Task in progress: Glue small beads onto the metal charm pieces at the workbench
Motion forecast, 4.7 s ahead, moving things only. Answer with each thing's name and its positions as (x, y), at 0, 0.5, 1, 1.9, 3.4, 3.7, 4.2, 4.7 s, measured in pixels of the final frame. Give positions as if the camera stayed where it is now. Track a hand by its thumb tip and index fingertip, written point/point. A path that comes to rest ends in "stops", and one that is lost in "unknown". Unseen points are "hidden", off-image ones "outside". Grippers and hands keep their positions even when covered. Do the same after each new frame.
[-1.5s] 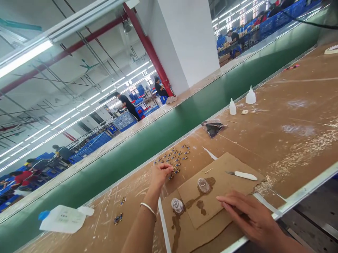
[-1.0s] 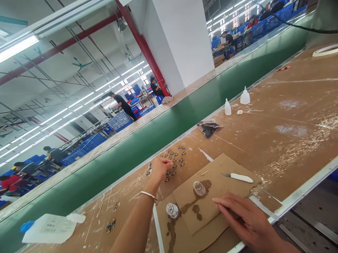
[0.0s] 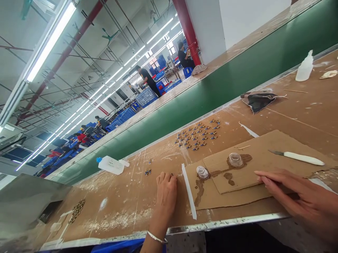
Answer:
left hand: (175, 179)/(179, 182) (180, 209)/(181, 210) (197, 239)/(196, 245) (200, 233)/(202, 243) (182, 210)/(183, 203) (181, 211)/(182, 202) stops
right hand: (268, 183)/(258, 173) (258, 190)/(249, 184) (203, 240)/(195, 239) (206, 230)/(201, 231) (215, 208)/(207, 207) stops

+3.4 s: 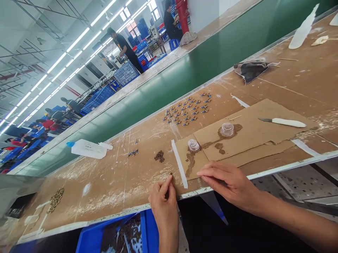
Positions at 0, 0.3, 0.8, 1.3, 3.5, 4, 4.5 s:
small metal charm with blue stem: hidden hidden hidden hidden hidden (162, 195) (196, 179)
left hand: (171, 184)/(172, 177) (170, 185)/(171, 177) (170, 184)/(171, 176) (169, 184)/(171, 175) (126, 175)/(125, 176) (160, 198)/(159, 197) (196, 183)/(187, 180)

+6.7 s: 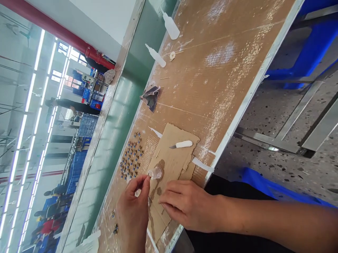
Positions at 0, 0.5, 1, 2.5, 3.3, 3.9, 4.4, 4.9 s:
small metal charm with blue stem: (149, 176) (150, 175) (143, 187) (144, 248) (145, 247) (145, 248) outside outside
left hand: (149, 178)/(149, 180) (150, 177)/(149, 179) (143, 190)/(139, 190) (142, 252)/outside (143, 249)/(146, 251) (143, 252)/outside outside outside
right hand: (164, 203)/(161, 206) (164, 203)/(161, 206) (164, 204)/(161, 208) (164, 217)/(161, 216) (165, 214)/(161, 214) (165, 214)/(160, 216) (162, 249)/outside outside

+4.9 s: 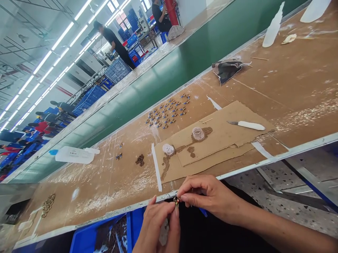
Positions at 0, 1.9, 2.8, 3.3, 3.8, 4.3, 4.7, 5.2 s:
small metal charm with blue stem: (176, 201) (177, 207) (178, 207) (168, 196) (150, 130) stops
left hand: (174, 213)/(176, 208) (172, 214)/(169, 210) (174, 221)/(175, 216) (162, 208)/(158, 202) (150, 130)/(148, 133) (143, 129)/(143, 132) (133, 161)/(135, 161) (131, 168)/(135, 167)
right hand: (182, 198)/(178, 202) (181, 205)/(178, 206) (185, 205)/(179, 205) (193, 185)/(187, 188) (198, 175)/(189, 175) (199, 174)/(189, 173) (194, 177)/(186, 175) (192, 182)/(185, 178)

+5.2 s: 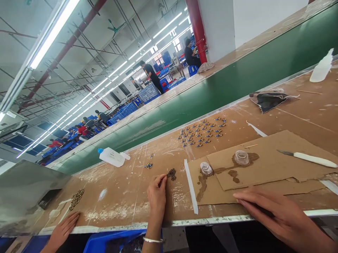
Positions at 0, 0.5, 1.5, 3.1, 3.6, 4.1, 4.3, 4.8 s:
small metal charm with blue stem: hidden hidden hidden (158, 166) (215, 155) (244, 147) (248, 147) (253, 146)
left hand: (165, 177)/(167, 177) (166, 174)/(169, 175) (175, 201)/(178, 192) (158, 167)/(155, 165) (219, 156)/(206, 154) (249, 148)/(235, 148) (252, 147)/(240, 148) (256, 147)/(245, 148)
right hand: (249, 204)/(238, 198) (248, 200)/(236, 197) (246, 202)/(235, 198) (248, 197)/(236, 193) (247, 196)/(243, 198) (247, 194)/(250, 197) (249, 194)/(250, 196) (252, 193)/(252, 196)

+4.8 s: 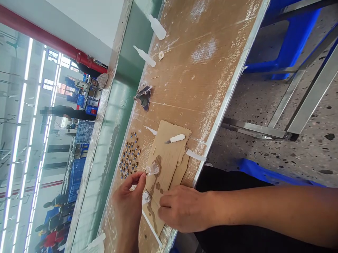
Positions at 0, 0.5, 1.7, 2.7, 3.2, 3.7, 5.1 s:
small metal charm with blue stem: (146, 172) (148, 171) (140, 252) (133, 250) (135, 213) (138, 210) (145, 242)
left hand: (145, 175)/(145, 177) (145, 173)/(145, 176) outside outside (134, 216)/(135, 215) (136, 215)/(137, 214) (143, 246)/(144, 247)
right hand: (168, 213)/(170, 215) (168, 213)/(170, 216) (165, 226)/(162, 228) (164, 225)/(161, 226) (164, 223)/(163, 226) (165, 222)/(163, 225) (166, 225)/(163, 226)

